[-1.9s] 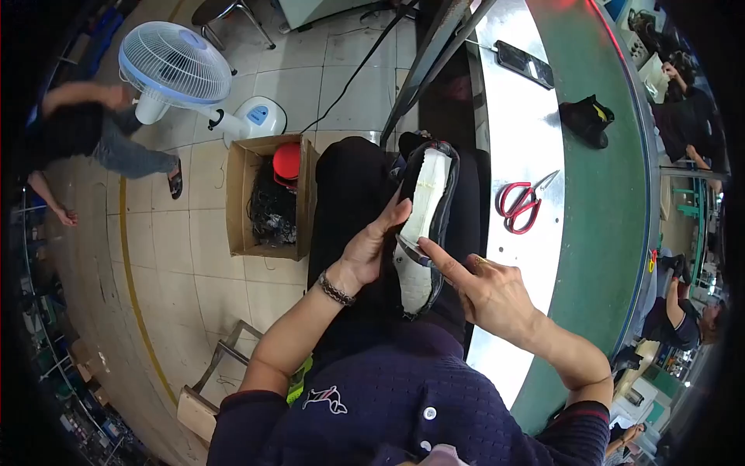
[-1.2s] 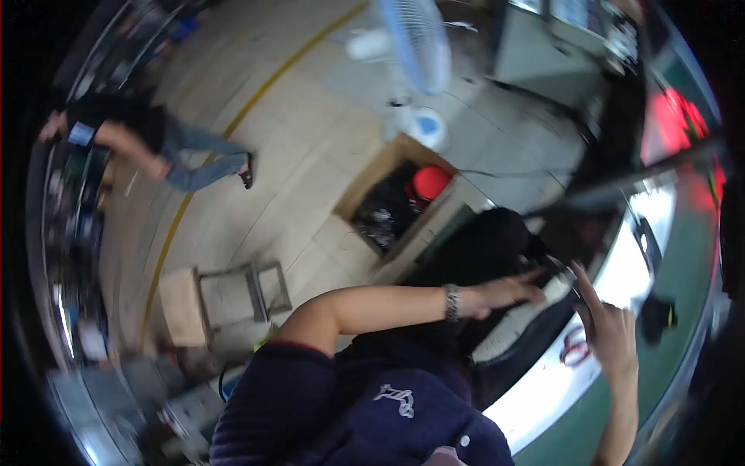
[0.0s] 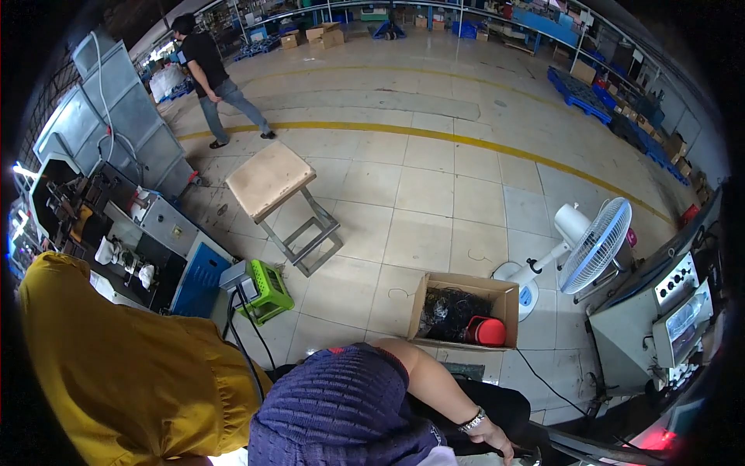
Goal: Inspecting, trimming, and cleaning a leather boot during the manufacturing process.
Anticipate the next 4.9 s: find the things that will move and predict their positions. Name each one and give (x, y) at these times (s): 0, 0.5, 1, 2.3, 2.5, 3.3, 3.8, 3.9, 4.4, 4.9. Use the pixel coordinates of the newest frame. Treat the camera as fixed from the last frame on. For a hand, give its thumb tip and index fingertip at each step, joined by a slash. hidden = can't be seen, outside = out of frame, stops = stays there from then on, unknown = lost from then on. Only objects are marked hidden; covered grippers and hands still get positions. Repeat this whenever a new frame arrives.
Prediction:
black leather ankle boot: (489, 459) (485, 452) (486, 454) (484, 452) (484, 457) (483, 442) (490, 436) (491, 441) hidden hidden
green-handled lasting pliers: hidden (532, 447) (527, 447) (522, 444) (510, 441) (508, 442) outside outside outside outside
left hand: (513, 456)/(518, 451) (503, 456)/(509, 450) (497, 457)/(507, 448) (490, 443)/(491, 435) (481, 454)/(492, 438) (468, 418)/(453, 433) (452, 432)/(476, 428) (464, 434)/(490, 427) (530, 436)/(548, 422) outside/(522, 464)
right hand: outside outside/(533, 460) outside/(527, 457) outside/(521, 452) outside/(514, 453) outside/(497, 446) outside/(531, 451) outside/(519, 450) outside outside

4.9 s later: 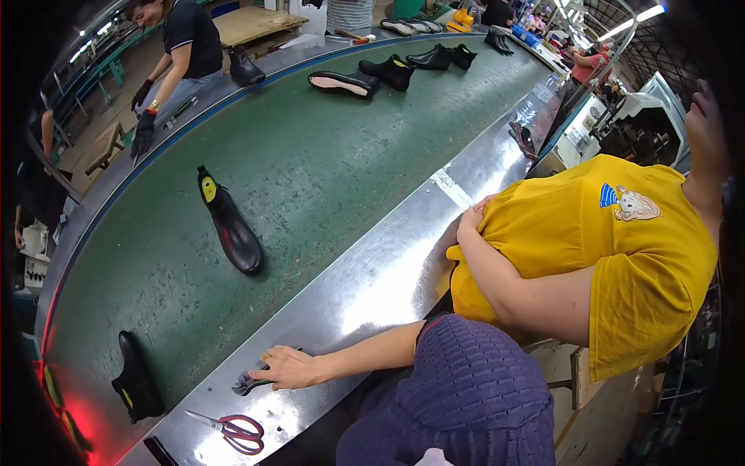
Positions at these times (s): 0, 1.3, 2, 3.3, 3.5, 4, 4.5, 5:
green-handled lasting pliers: (253, 380) (266, 451) (254, 396) outside outside outside outside outside
right hand: (275, 390)/(252, 373) outside (266, 372)/(241, 366) outside outside outside outside outside

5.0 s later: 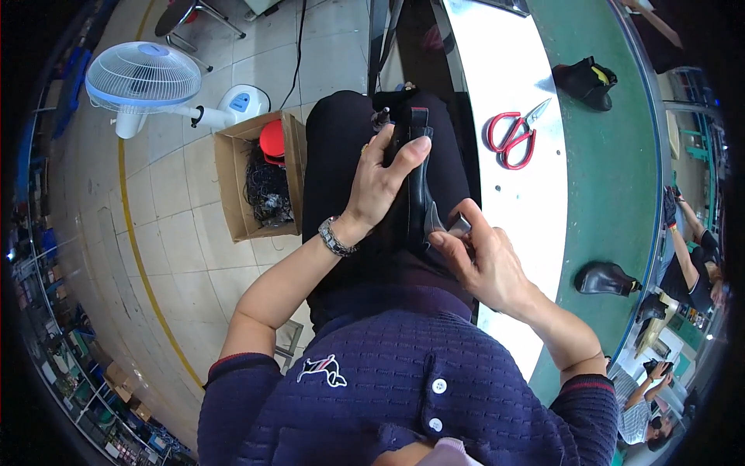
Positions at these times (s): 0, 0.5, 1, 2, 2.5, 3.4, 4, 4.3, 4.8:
black leather ankle boot: (407, 189) (411, 210) (406, 203) (414, 197) (417, 202) (426, 211) (428, 241) (432, 251) (402, 190)
green-handled lasting pliers: (448, 233) (463, 263) (453, 257) (458, 266) (463, 247) (517, 225) stops
left hand: (423, 145)/(418, 153) (420, 172)/(410, 177) (412, 161)/(407, 162) (415, 150)/(410, 160) (429, 167)/(415, 166) (429, 183)/(421, 167) (443, 271)/(405, 169) (423, 262)/(417, 163) (366, 141)/(406, 135)
right hand: (436, 237)/(452, 231) (440, 247)/(442, 258) (431, 243)/(440, 251) (444, 251)/(447, 253) (447, 245)/(459, 238) (438, 253)/(441, 218) (432, 306)/(442, 260) (433, 316)/(442, 281) (406, 254)/(429, 199)

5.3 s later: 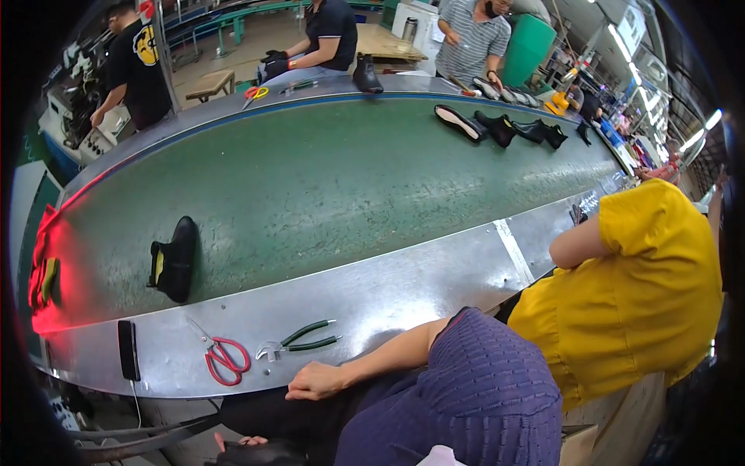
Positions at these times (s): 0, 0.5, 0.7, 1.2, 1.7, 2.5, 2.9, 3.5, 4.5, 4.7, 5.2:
black leather ankle boot: (254, 454) (226, 433) (217, 443) (242, 459) (270, 455) hidden hidden hidden (277, 442) (280, 456) (297, 462)
left hand: (264, 454)/(257, 439) (256, 453)/(255, 446) (203, 428)/(214, 414) (201, 446)/(204, 427) (198, 428)/(202, 406) (214, 320)/(234, 300) (229, 307)/(252, 290) (231, 300)/(257, 283) (251, 454)/(261, 422) outside/(254, 437) outside/(254, 458)
right hand: (288, 399)/(299, 395) (289, 397)/(302, 392) (289, 399)/(299, 393) (289, 399)/(300, 394) (290, 396)/(300, 392) (284, 371)/(297, 363) (281, 370)/(294, 363) (277, 372)/(290, 364) (292, 440)/(277, 435) (304, 458)/(278, 444) (324, 465)/(300, 446)

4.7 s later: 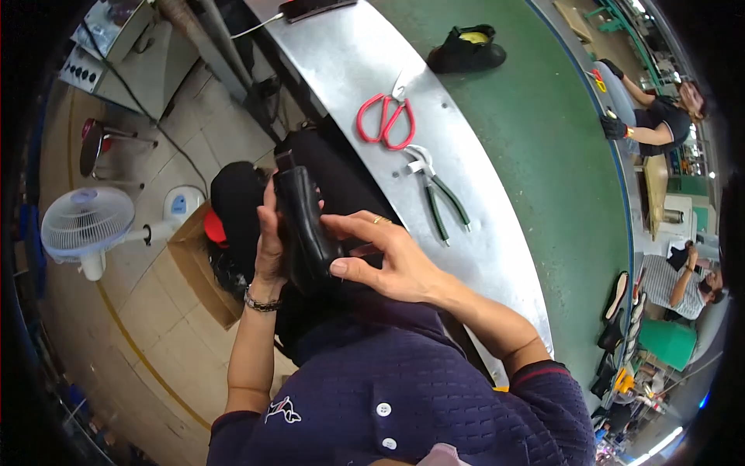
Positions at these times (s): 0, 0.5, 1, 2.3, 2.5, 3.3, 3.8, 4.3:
black leather ankle boot: (305, 227) (311, 254) (297, 256) (323, 258) (333, 250) (325, 187) (425, 188) (442, 200)
left hand: (260, 204)/(303, 179) (293, 242)/(272, 188) (267, 242)/(267, 187) (326, 288)/(288, 216) (321, 277)/(304, 211) (261, 258)/(225, 166) (412, 284)/(451, 258) (444, 308)/(482, 284)
right hand: (334, 268)/(327, 221) (332, 296)/(333, 249) (324, 317)/(318, 237) (346, 307)/(340, 262) (354, 287)/(350, 251) (401, 145)/(379, 136) (459, 79)/(408, 73) (456, 91)/(406, 94)

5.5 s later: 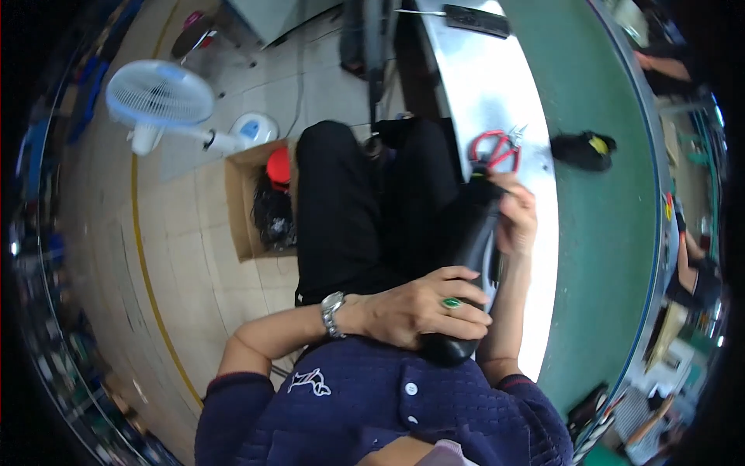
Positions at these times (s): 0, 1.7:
black leather ankle boot: (466, 262) (609, 251)
left hand: (444, 344)/(483, 336) (320, 361)/(310, 364)
right hand: (504, 205)/(497, 195) (638, 261)/(651, 259)

